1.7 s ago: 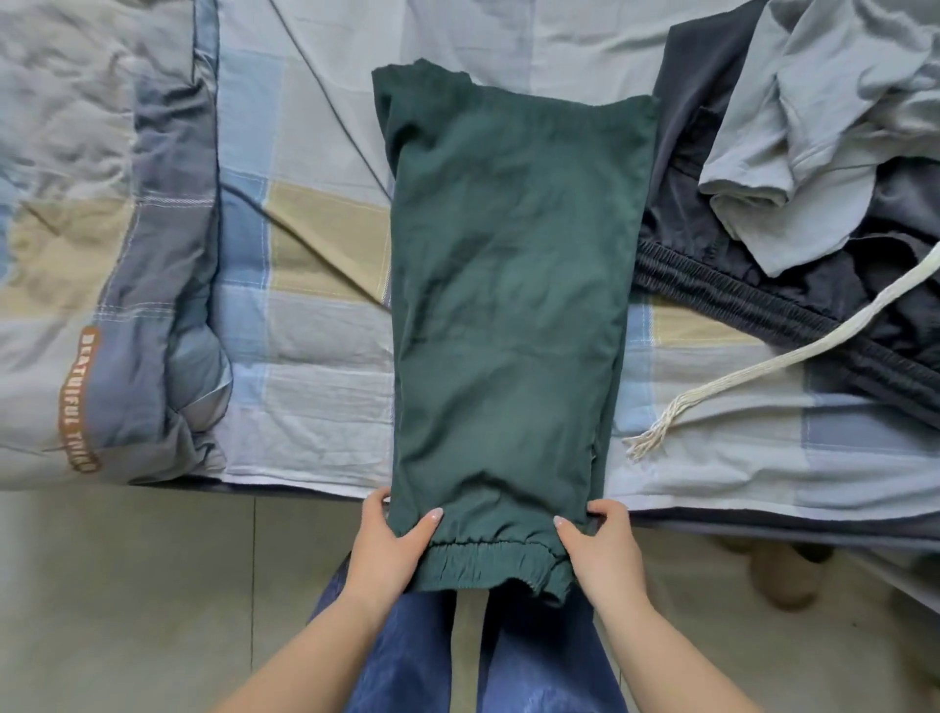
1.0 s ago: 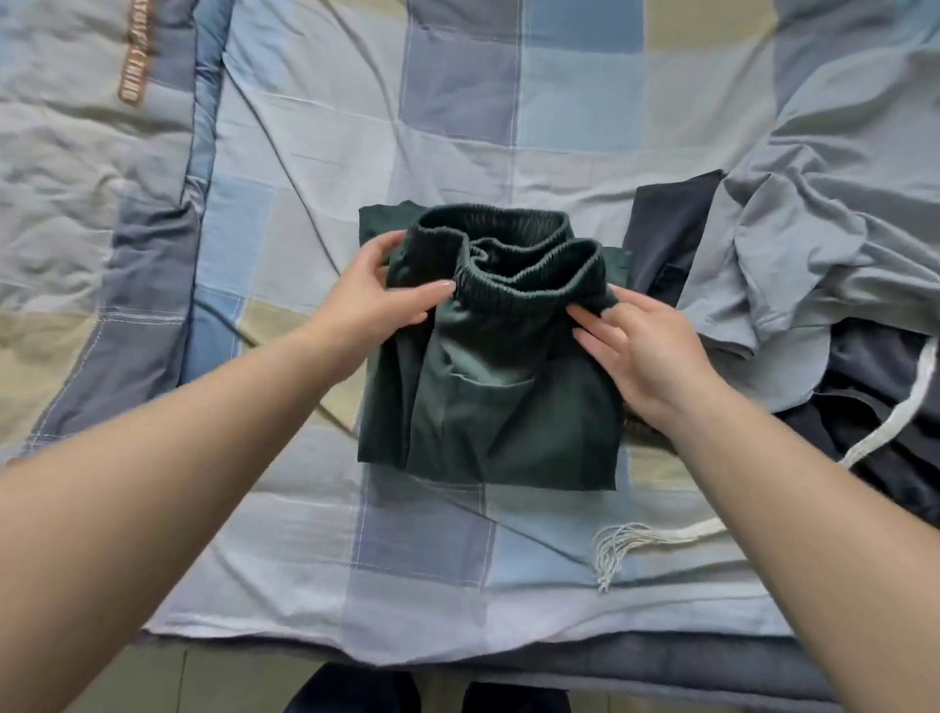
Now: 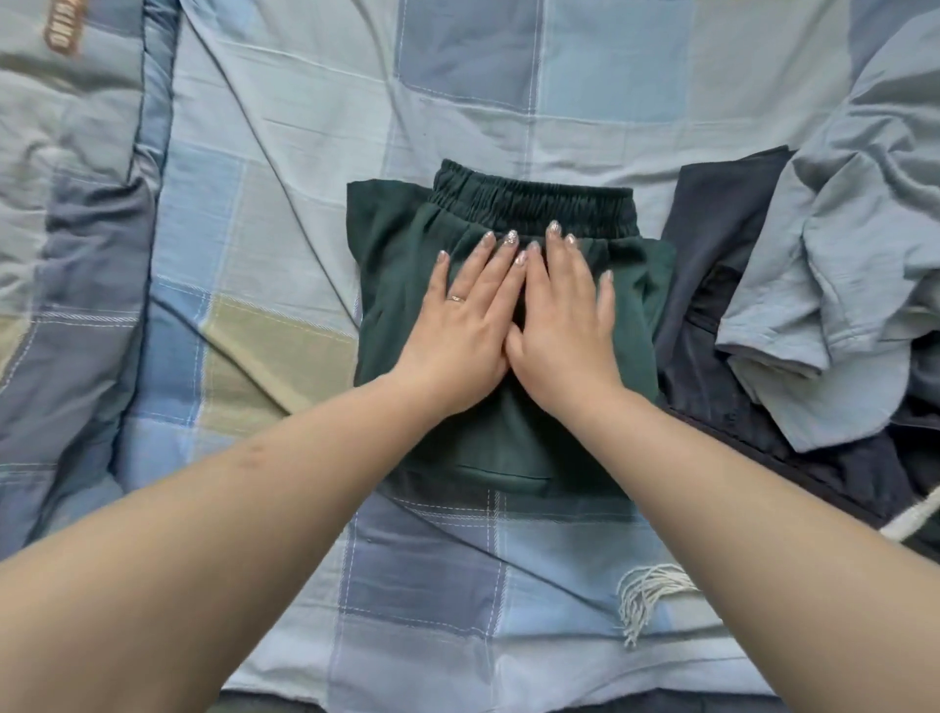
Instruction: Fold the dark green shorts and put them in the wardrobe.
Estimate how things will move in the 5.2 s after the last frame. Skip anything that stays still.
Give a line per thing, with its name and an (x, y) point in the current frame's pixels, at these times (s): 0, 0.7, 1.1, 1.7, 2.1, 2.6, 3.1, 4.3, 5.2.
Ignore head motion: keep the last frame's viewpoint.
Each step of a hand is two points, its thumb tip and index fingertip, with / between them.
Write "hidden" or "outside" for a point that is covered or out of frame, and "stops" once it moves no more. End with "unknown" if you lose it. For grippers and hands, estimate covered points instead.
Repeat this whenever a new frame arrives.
dark green shorts: (507, 331) (509, 338) (502, 330) (495, 366) (492, 658) hidden hidden hidden hidden
left hand: (507, 325)/(517, 254) (413, 382)/(351, 311) (443, 352)/(389, 258) (469, 417)/(466, 323) (433, 690)/(440, 541) unknown
right hand: (507, 312)/(535, 240) (580, 454)/(622, 379) (527, 378)/(583, 308) (510, 414)/(540, 330) (543, 704)/(612, 548) unknown

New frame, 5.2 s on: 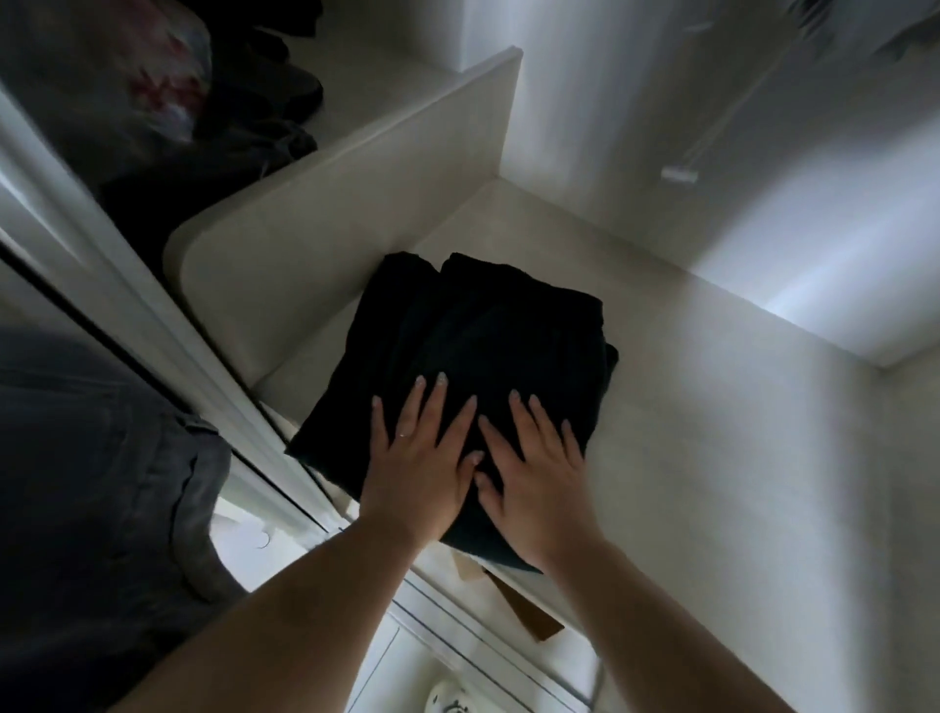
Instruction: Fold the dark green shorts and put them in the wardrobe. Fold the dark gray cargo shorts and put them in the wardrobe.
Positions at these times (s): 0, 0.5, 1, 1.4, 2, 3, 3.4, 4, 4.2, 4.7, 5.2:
dark green shorts: (470, 390) (497, 271) (511, 226) (512, 236) (524, 249) hidden hidden hidden hidden hidden hidden
left hand: (476, 445)/(470, 388) (485, 310)/(488, 275) (500, 263)/(501, 235) (484, 296)/(483, 270) (517, 369)/(492, 301) unknown
right hand: (478, 470)/(481, 413) (483, 323)/(499, 287) (498, 279)/(510, 251) (504, 289)/(515, 257) (539, 393)/(565, 318) unknown

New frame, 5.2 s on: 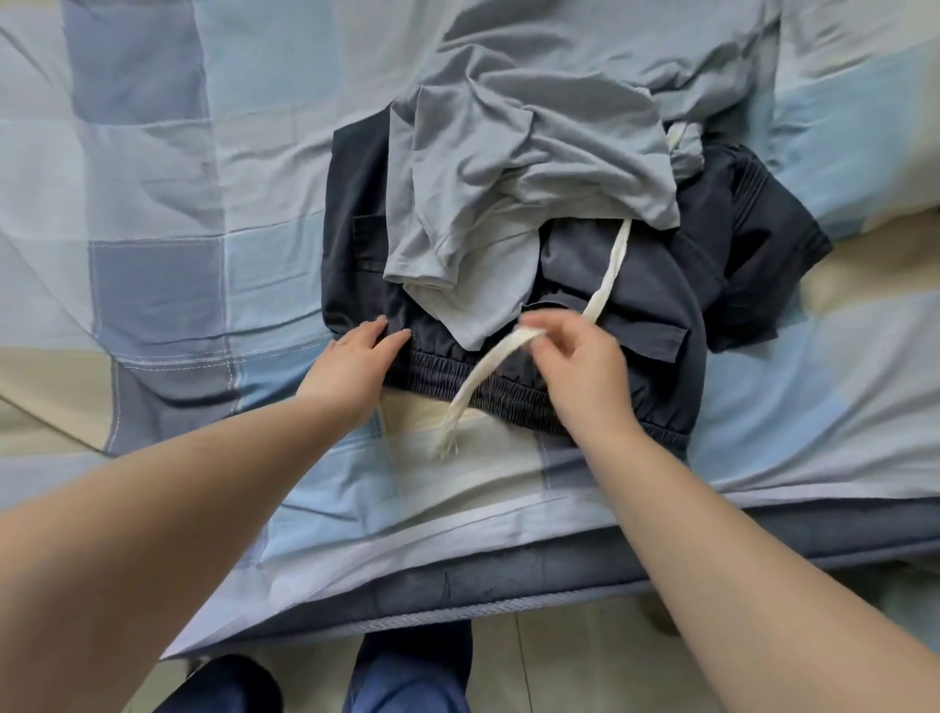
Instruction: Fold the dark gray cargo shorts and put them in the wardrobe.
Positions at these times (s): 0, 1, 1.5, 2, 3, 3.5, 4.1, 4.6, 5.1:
dark gray cargo shorts: (566, 294) (499, 342) outside hidden hidden outside (79, 380) outside hidden
light gray garment with white drawstring: (543, 140) (449, 155) stops
left hand: (358, 374)/(400, 318) (167, 335)/(245, 319) unknown
right hand: (532, 337)/(516, 314) (594, 443)/(552, 392) unknown

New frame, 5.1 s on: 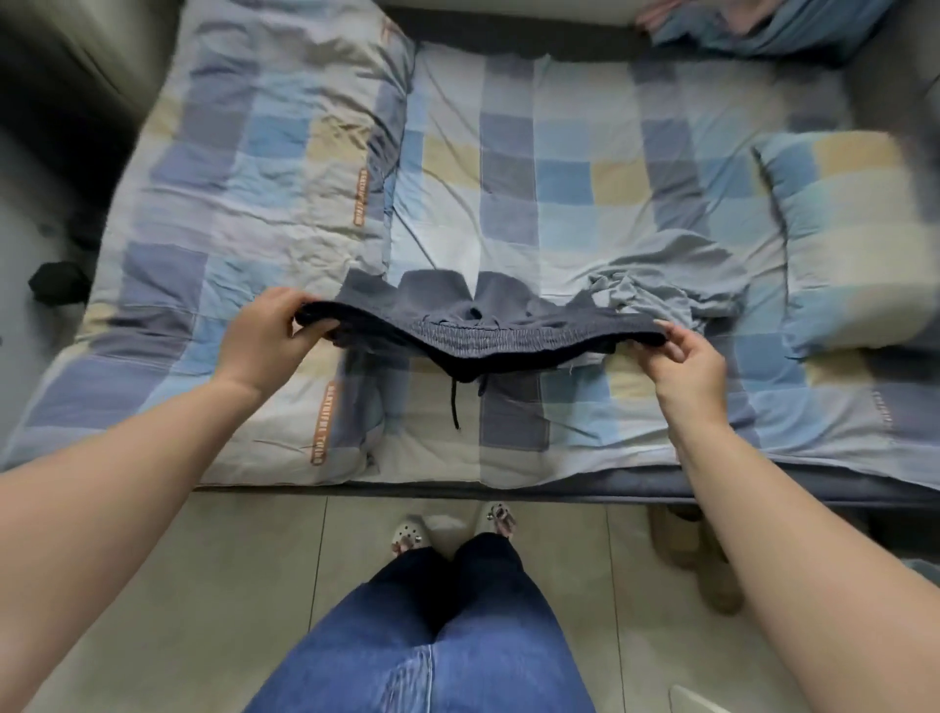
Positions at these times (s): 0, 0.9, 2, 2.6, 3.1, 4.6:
dark gray cargo shorts: (477, 323) (532, 397) (509, 339) (494, 344) (500, 332) (574, 355)
left hand: (329, 321)/(317, 310) (396, 265)/(394, 256) (437, 282)/(421, 267) (407, 379)/(408, 355) (439, 381)/(446, 355) (521, 425)/(496, 410)
right hand: (632, 347)/(644, 326) (741, 292)/(740, 290) (535, 268)/(540, 262) (395, 327)/(401, 303) (431, 309)/(434, 307) (634, 422)/(644, 421)

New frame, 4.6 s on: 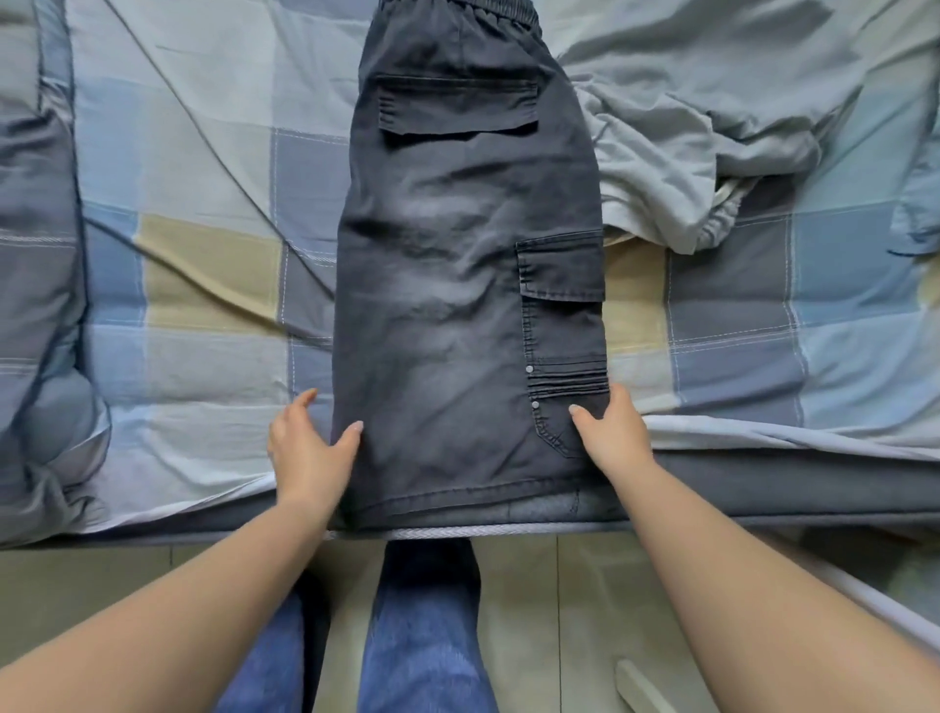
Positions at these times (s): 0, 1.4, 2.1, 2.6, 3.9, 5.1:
dark gray cargo shorts: (473, 272) (477, 73) (470, 114) (464, 111) (475, 118) outside
left hand: (356, 425)/(314, 396) (315, 8)/outside (358, 190)/(343, 205) (340, 200)/(314, 174) (427, 158)/(388, 60) outside
right hand: (576, 401)/(599, 391) (649, 11)/outside (568, 160)/(602, 143) (589, 126)/(605, 100) (527, 165)/(567, 79) outside

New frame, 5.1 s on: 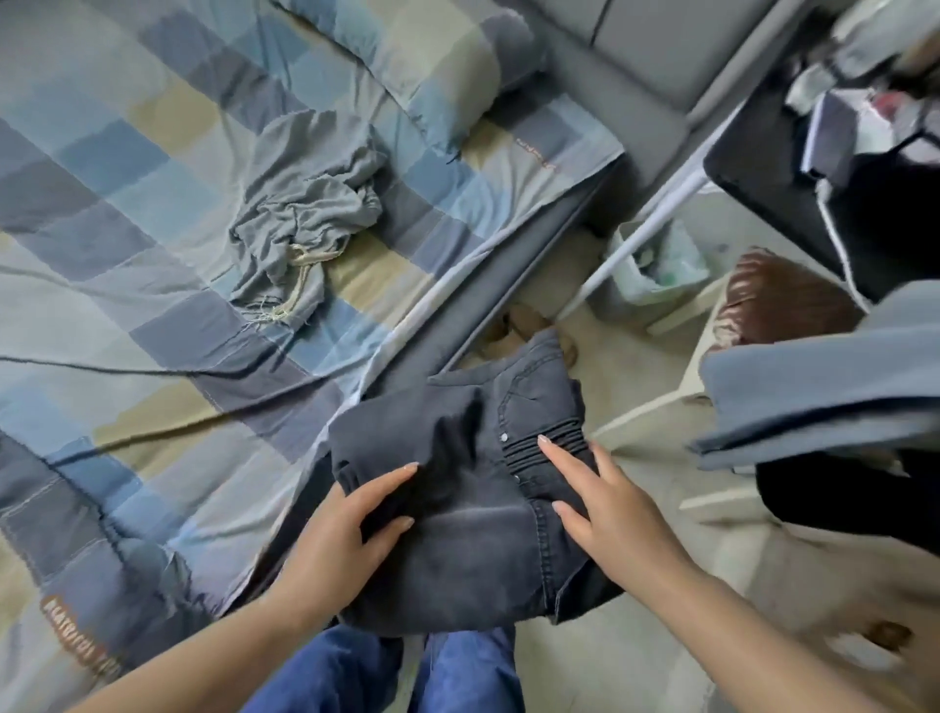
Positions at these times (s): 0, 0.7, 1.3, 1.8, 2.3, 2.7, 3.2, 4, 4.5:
dark gray cargo shorts: (470, 492) outside outside outside outside outside outside outside outside
left hand: (409, 521)/(419, 466) outside outside outside outside outside outside outside outside
right hand: (553, 497)/(537, 433) outside outside outside outside outside outside outside outside

